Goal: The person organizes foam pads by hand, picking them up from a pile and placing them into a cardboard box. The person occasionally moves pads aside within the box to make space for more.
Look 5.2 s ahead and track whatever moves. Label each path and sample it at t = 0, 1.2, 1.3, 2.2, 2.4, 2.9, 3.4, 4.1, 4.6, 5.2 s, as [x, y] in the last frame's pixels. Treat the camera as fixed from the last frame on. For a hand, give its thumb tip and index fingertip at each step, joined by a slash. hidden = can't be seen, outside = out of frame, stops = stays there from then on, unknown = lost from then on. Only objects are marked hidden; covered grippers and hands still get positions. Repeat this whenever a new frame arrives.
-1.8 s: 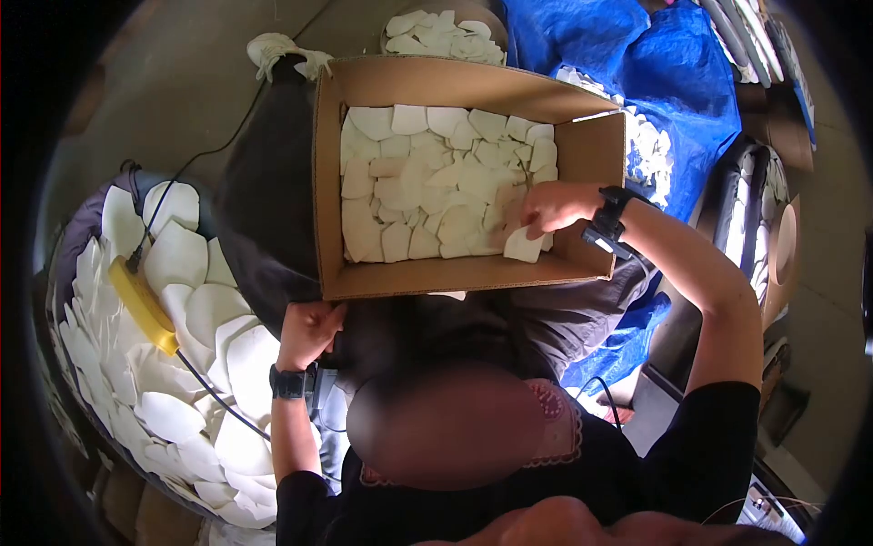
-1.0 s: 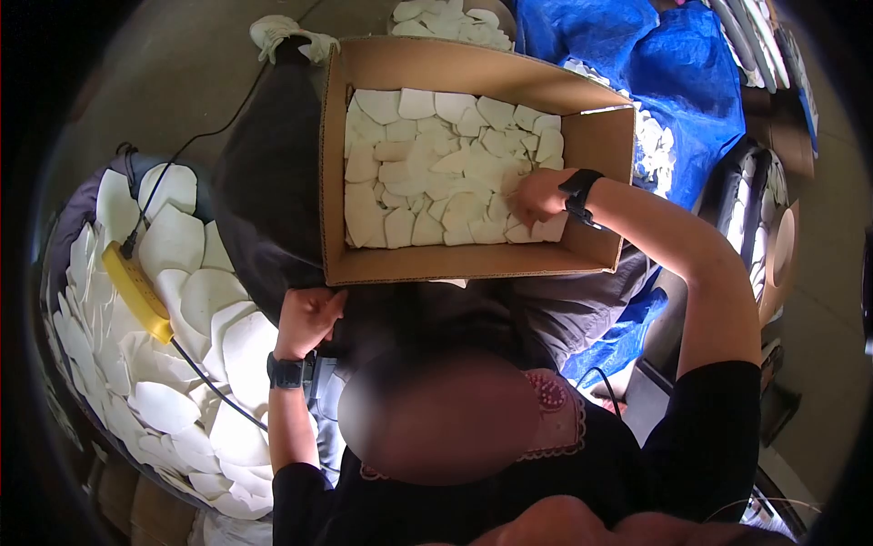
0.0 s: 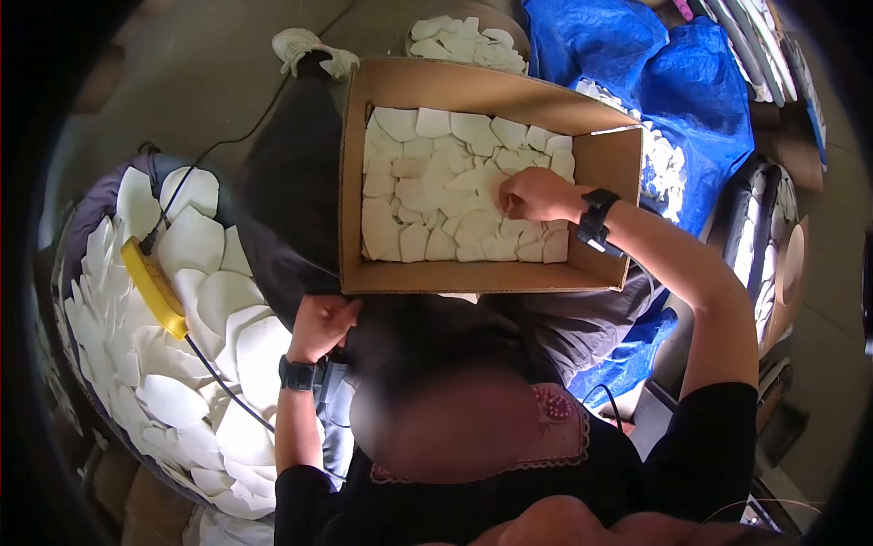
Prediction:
broad white foam pad: hidden hidden hidden hidden hidden [422, 197] [422, 197] [415, 191] [449, 170] [421, 212]
right hand: [512, 212]/[512, 208] [552, 169]/[546, 176] [549, 172]/[543, 179] [541, 165]/[533, 178] [538, 166]/[533, 180] [486, 179]/[492, 182] [429, 177]/[440, 165] [442, 206]/[427, 177] [459, 158]/[462, 154] [440, 196]/[429, 188]

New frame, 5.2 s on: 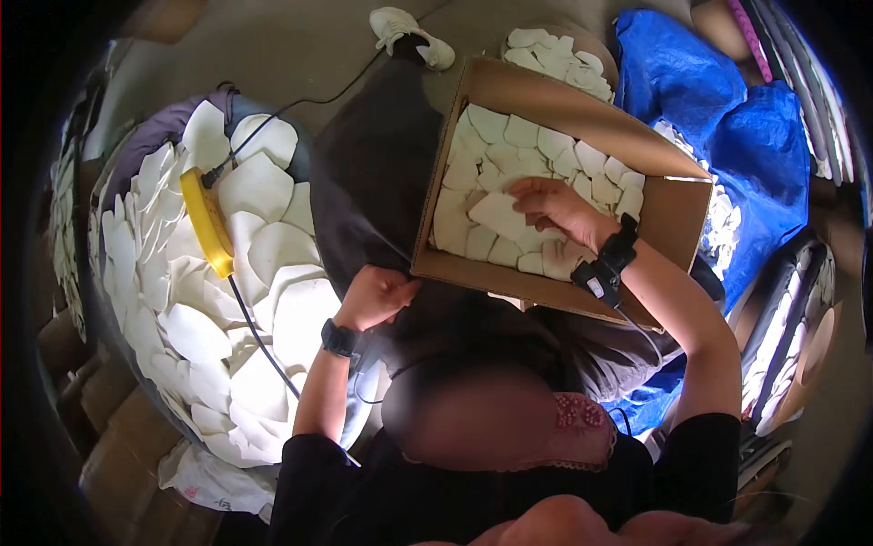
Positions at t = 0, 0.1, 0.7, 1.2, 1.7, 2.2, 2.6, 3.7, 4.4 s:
broad white foam pad: [498, 214] [492, 225] [462, 237] stops
right hand: [519, 203]/[508, 194] [512, 213]/[503, 201] [479, 226]/[468, 216] [473, 225]/[466, 217] [472, 224]/[465, 214] [476, 228]/[461, 214] [476, 226]/[461, 216] [527, 161]/[530, 147] [522, 185]/[529, 174]

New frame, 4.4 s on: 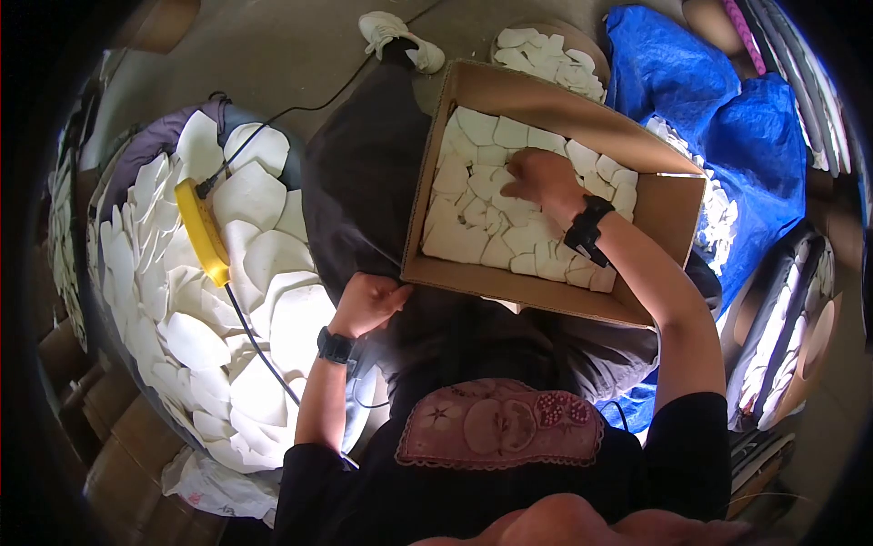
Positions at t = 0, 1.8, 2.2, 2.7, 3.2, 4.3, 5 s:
white foam pad: hidden hidden hidden hidden [506, 182] [487, 186] [447, 193]
right hand: [512, 186]/[520, 175] [451, 214]/[453, 212] [467, 225]/[477, 234] [477, 215]/[482, 208] [506, 207]/[509, 183] [506, 195]/[499, 186] [452, 206]/[454, 215]

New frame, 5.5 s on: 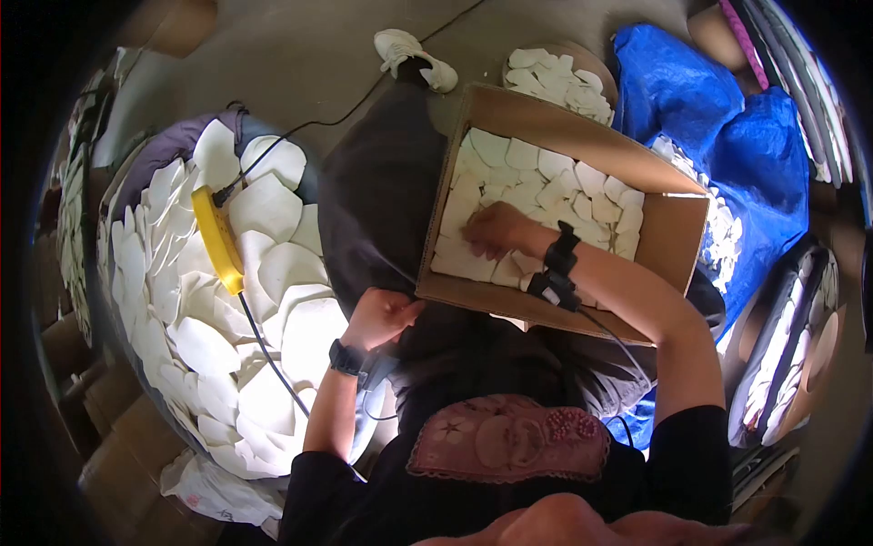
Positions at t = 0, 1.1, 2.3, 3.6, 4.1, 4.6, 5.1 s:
oblong white foam pad: hidden [518, 215] [471, 177] [488, 171] [480, 153] stops
right hand: [467, 227]/[473, 239] [534, 215]/[532, 213] [479, 183]/[490, 196] [505, 167]/[505, 173] [497, 157]/[497, 154] [487, 154]/[495, 150] [484, 159]/[493, 150]

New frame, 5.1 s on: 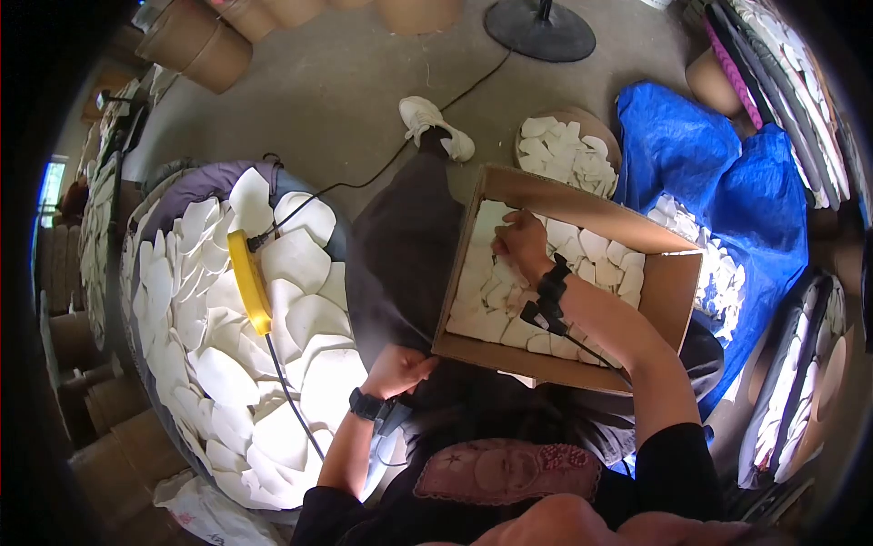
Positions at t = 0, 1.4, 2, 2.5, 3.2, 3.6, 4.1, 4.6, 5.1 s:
oval white foam pad: hidden [575, 292] [564, 281] [526, 289] [510, 256] [510, 250] [507, 250] hidden hidden
right hand: [497, 229]/[505, 220] [585, 324]/[589, 309] [567, 276]/[568, 275] [534, 279]/[536, 278] [524, 255]/[523, 250] [523, 252]/[524, 246] [516, 255]/[521, 255] [508, 282]/[517, 267] [505, 284]/[513, 270]

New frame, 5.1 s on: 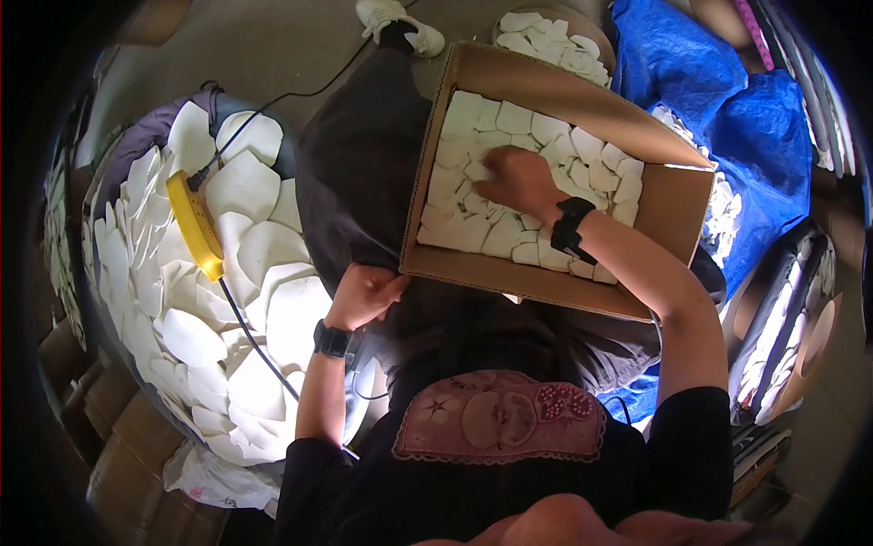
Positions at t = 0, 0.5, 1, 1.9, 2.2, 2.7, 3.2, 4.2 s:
white foam pad: hidden hidden hidden [500, 174] [506, 171] [506, 172] [479, 198] [483, 199]
right hand: [485, 186]/[494, 169] [526, 176]/[518, 158] [522, 188]/[514, 171] [496, 179]/[500, 169] [513, 176]/[523, 156] [519, 171]/[524, 174] [494, 192]/[497, 191] [532, 172]/[538, 173]

